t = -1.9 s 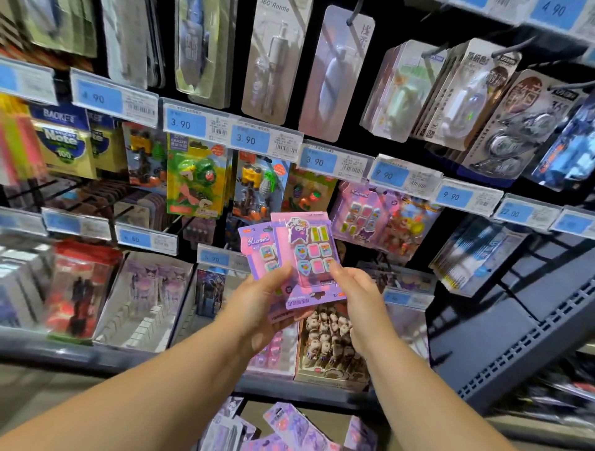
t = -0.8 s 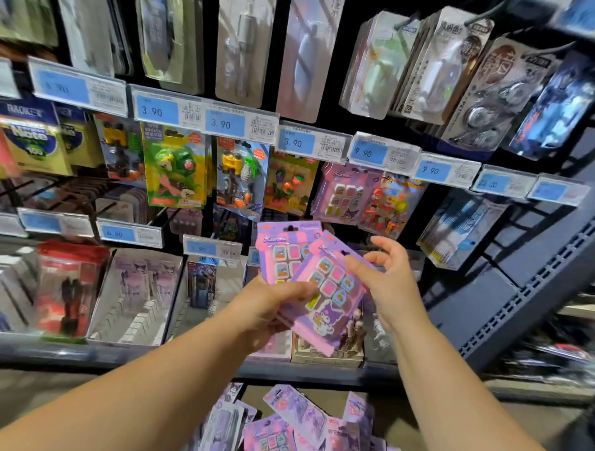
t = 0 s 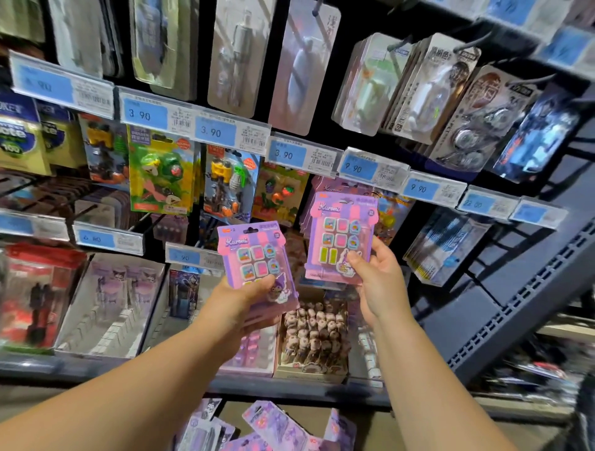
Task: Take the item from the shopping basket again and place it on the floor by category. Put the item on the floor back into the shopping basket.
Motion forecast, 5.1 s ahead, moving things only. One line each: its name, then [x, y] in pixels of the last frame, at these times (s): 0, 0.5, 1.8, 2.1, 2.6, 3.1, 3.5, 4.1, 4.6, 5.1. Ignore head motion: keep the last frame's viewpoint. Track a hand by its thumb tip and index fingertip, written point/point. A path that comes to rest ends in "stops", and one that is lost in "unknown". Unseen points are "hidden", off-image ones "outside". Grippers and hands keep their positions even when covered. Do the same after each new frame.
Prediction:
pink Kuromi eraser pack: [340, 237] [348, 232] [341, 202] hidden hidden hidden hidden hidden hidden hidden
pink Kuromi eraser pack: [258, 268] [258, 266] [309, 256] [337, 234] [340, 220] [335, 202] stops
pink Kuromi eraser pack: outside outside outside outside outside outside outside [256, 441] [264, 441] [266, 441]
left hand: [274, 277]/[273, 268] [275, 277]/[275, 266] [288, 268]/[285, 272] [307, 244]/[314, 246] [318, 225]/[316, 226] [306, 257]/[301, 248] outside/[244, 450] outside outside outside
right hand: [346, 254]/[352, 233] [352, 243]/[359, 222] [314, 274]/[313, 259] [343, 253]/[344, 241] [350, 232]/[350, 224] [343, 250]/[354, 249] [280, 423]/[278, 423] outside outside outside

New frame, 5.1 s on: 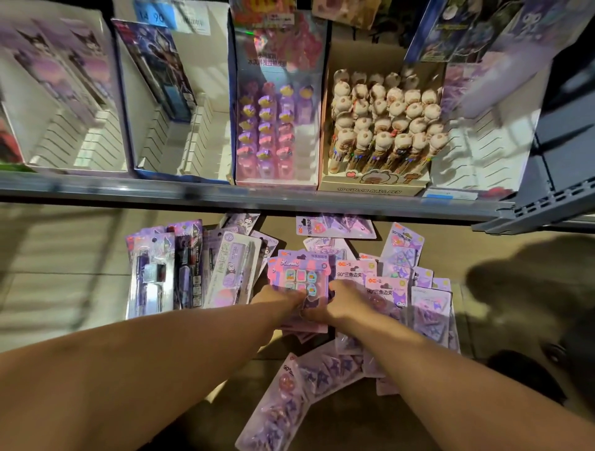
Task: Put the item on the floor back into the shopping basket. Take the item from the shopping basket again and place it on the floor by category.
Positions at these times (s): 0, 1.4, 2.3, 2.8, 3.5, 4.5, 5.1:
pink Kuromi eraser pack: [300, 282] [328, 172] hidden hidden hidden hidden hidden
pink Kuromi eraser pack: hidden hidden [356, 136] [319, 36] outside [275, 7] [292, 17]
left hand: [301, 290]/[290, 294] [323, 218]/[297, 208] unknown
right hand: [297, 310]/[310, 300] [316, 250]/[343, 217] unknown

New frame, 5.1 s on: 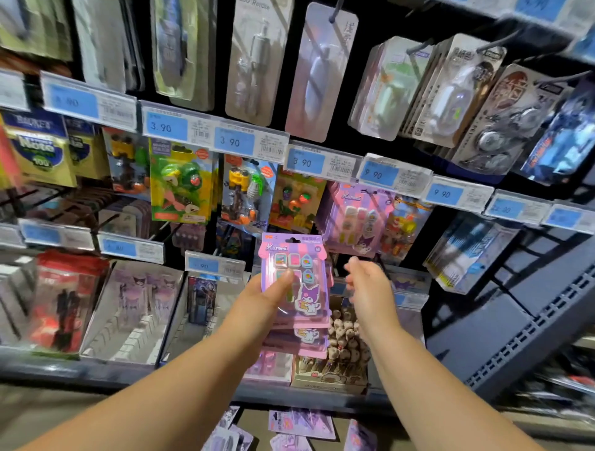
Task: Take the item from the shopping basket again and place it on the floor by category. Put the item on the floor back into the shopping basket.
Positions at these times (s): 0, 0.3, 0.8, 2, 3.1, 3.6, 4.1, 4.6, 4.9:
pink Kuromi eraser pack: [295, 279] [295, 279] [329, 270] [355, 223] [367, 203] hidden hidden hidden hidden
pink Kuromi eraser pack: [299, 341] [298, 342] [292, 315] [292, 296] [359, 262] [371, 240] [360, 224] hidden hidden
left hand: [293, 267]/[294, 277] [295, 267]/[296, 277] [284, 270]/[283, 282] [280, 260]/[279, 268] [342, 271]/[351, 254] [354, 234]/[338, 207] [330, 271]/[325, 235] outside outside
right hand: [351, 256]/[344, 266] [306, 281]/[314, 284] [336, 277]/[346, 271] [368, 231]/[383, 247] [373, 266]/[381, 256] [384, 237]/[393, 228] [368, 250]/[380, 254] outside outside

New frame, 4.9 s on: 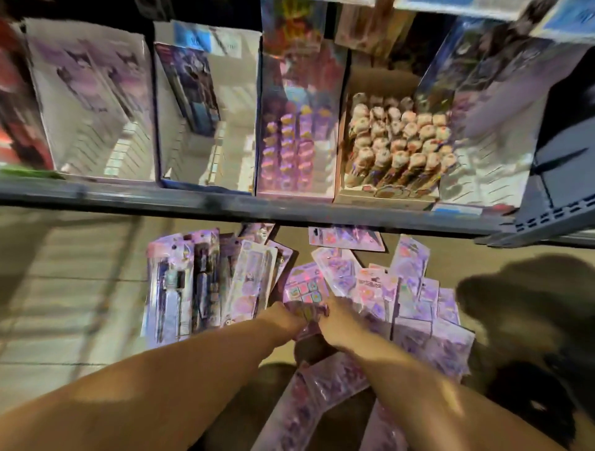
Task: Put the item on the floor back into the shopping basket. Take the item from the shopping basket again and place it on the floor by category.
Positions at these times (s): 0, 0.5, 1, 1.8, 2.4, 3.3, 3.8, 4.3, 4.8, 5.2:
pink Kuromi eraser pack: [307, 296] [311, 307] [324, 315] outside hidden outside hidden hidden hidden hidden
lilac triangle clip pack: [346, 238] [346, 238] [346, 238] [346, 238] [346, 238] [346, 238] [346, 238] [346, 237] [335, 246] [320, 257]
lilac triangle clip pack: [337, 271] [337, 271] [337, 271] [337, 271] [337, 271] [337, 271] [337, 271] [337, 271] [337, 271] [357, 273]
left hand: [306, 315]/[297, 323] [305, 318]/[298, 320] [321, 326]/[316, 329] outside outside outside [326, 238]/[320, 242] [316, 237]/[309, 250] [325, 244]/[321, 247] [314, 246]/[310, 244]
right hand: [321, 312]/[324, 306] [324, 314]/[332, 317] [332, 313]/[336, 316] outside unknown

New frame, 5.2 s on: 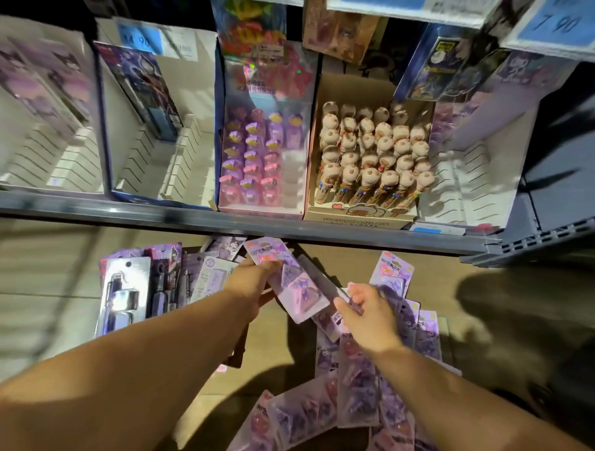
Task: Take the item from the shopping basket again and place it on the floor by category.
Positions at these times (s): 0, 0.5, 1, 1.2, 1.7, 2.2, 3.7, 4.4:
lilac triangle clip pack: [287, 278] [269, 296] [258, 302] [276, 326] [234, 367] [186, 380] hidden hidden
lilac triangle clip pack: [325, 298] [321, 285] [350, 296] [332, 326] [259, 374] [218, 389] [206, 343] hidden
lilac triangle clip pack: [307, 409] [307, 409] [307, 409] [307, 409] [307, 409] [278, 413] [258, 344] [187, 372]
left hand: [281, 265]/[277, 263] [266, 282]/[270, 280] [251, 283]/[257, 278] [272, 300]/[279, 299] [272, 386]/[260, 343] [227, 393]/[223, 364] [232, 349]/[223, 323] [182, 402]/[198, 360]
right hand: [334, 300]/[347, 290] [334, 304]/[342, 292] [364, 266]/[365, 270] [336, 277]/[341, 277] [305, 326]/[318, 324] [289, 414]/[269, 379] [252, 288]/[261, 287] [262, 439]/[251, 410]

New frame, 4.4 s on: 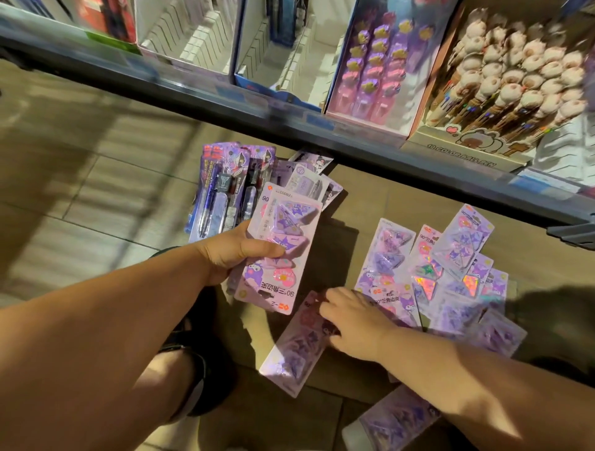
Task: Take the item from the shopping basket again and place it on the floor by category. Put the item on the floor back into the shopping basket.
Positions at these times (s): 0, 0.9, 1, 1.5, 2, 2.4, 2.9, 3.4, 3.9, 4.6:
lilac triangle clip pack: [280, 249] [258, 238] [256, 238] [267, 227] [475, 170] outside outside [586, 137] [547, 118] [557, 117]
lilac triangle clip pack: [297, 344] [312, 316] [316, 312] [357, 259] [511, 156] outside outside outside outside outside
left hand: [285, 262]/[292, 241] [263, 251]/[273, 231] [261, 252]/[271, 233] [276, 245]/[281, 219] [515, 177]/[473, 150] outside outside outside/[590, 122] [571, 114]/[555, 106] [578, 112]/[574, 104]
right hand: [324, 331]/[315, 307] [332, 320]/[320, 283] [332, 321]/[325, 286] [360, 296]/[383, 257] [540, 187]/[583, 138] outside outside outside outside outside

